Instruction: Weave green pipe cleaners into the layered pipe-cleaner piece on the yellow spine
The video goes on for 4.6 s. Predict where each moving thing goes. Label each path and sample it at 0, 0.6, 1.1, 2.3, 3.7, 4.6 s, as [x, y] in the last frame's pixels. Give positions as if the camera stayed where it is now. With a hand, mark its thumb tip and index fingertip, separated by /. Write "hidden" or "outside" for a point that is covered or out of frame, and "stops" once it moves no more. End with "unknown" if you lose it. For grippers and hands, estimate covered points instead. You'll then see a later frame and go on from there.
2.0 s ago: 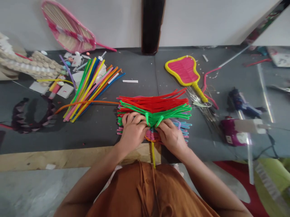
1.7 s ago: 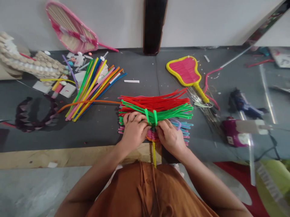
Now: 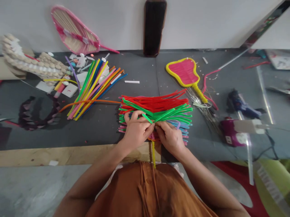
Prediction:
left hand: [154, 124]/[151, 130] [151, 122]/[150, 126] [143, 120]/[143, 114] [158, 145]/[156, 127] [155, 142]/[154, 127] [157, 145]/[153, 127]
right hand: [158, 126]/[154, 126] [163, 122]/[162, 125] [168, 124]/[167, 127] [173, 125]/[172, 127] [153, 140]/[156, 122] [158, 139]/[155, 126]

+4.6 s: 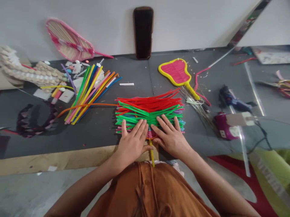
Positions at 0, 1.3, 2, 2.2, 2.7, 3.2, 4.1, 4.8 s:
layered pipe-cleaner piece on yellow spine: [150, 116] [150, 116] [149, 117] [149, 117] [151, 117] [147, 124] [54, 40] [120, 96]
left hand: [153, 143]/[150, 126] [152, 127]/[147, 109] [139, 125]/[135, 105] [116, 125]/[107, 106] [114, 151]/[117, 144] [146, 138]/[146, 141] outside unknown
right hand: [154, 137]/[151, 126] [152, 122]/[152, 108] [157, 124]/[155, 112] [162, 141]/[158, 138] [151, 148]/[155, 152] [146, 165]/[153, 161] [113, 135]/[108, 131] [168, 79]/[167, 76]

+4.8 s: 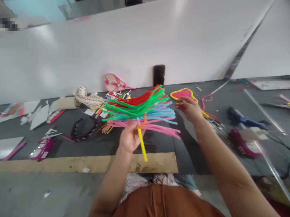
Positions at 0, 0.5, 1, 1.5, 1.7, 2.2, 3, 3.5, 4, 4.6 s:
layered pipe-cleaner piece on yellow spine: [145, 110] [163, 128] stops
green pipe cleaner: hidden hidden hidden hidden hidden hidden hidden hidden [118, 104] [97, 92]
right hand: [180, 100]/[179, 98] [192, 118]/[183, 113] [173, 147]/[167, 143] [167, 164]/[168, 164] [167, 162]/[167, 164] [168, 164]/[167, 164] [172, 154]/[167, 154] [174, 152]/[168, 150] stops

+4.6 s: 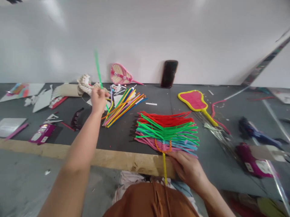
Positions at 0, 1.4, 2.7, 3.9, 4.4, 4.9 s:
green pipe cleaner: [101, 83] [220, 167] stops
left hand: [99, 88]/[102, 89] [162, 145]/[163, 144] [161, 143]/[161, 143] [161, 143]/[161, 144] [161, 145]/[162, 146] [157, 150]/[158, 146]
right hand: [173, 157]/[167, 155] [177, 144]/[171, 143] [173, 144]/[173, 147] [175, 144]/[171, 145] [179, 143]/[177, 146] [188, 144]/[183, 143]

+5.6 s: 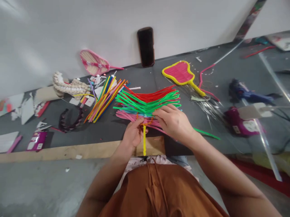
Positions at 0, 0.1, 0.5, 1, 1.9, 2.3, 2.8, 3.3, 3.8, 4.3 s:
layered pipe-cleaner piece on yellow spine: [146, 109] [145, 109] [146, 106] [147, 108] [145, 110] [142, 112] [142, 112] [141, 112] [142, 112] [139, 113]
left hand: [146, 118]/[144, 120] [145, 119]/[143, 122] [146, 122]/[145, 120] [149, 126]/[147, 122] [147, 136]/[145, 143] [144, 135]/[145, 140] [144, 134]/[142, 140] [143, 133]/[143, 129] [143, 132]/[143, 129] [142, 129]/[139, 123]
right hand: [157, 116]/[154, 117] [157, 116]/[154, 117] [157, 120]/[154, 121] [158, 126]/[155, 128] [158, 134]/[156, 136] [157, 136]/[155, 138] [156, 137]/[155, 139] [155, 138]/[153, 138] [155, 136]/[155, 140] [146, 133]/[146, 134]

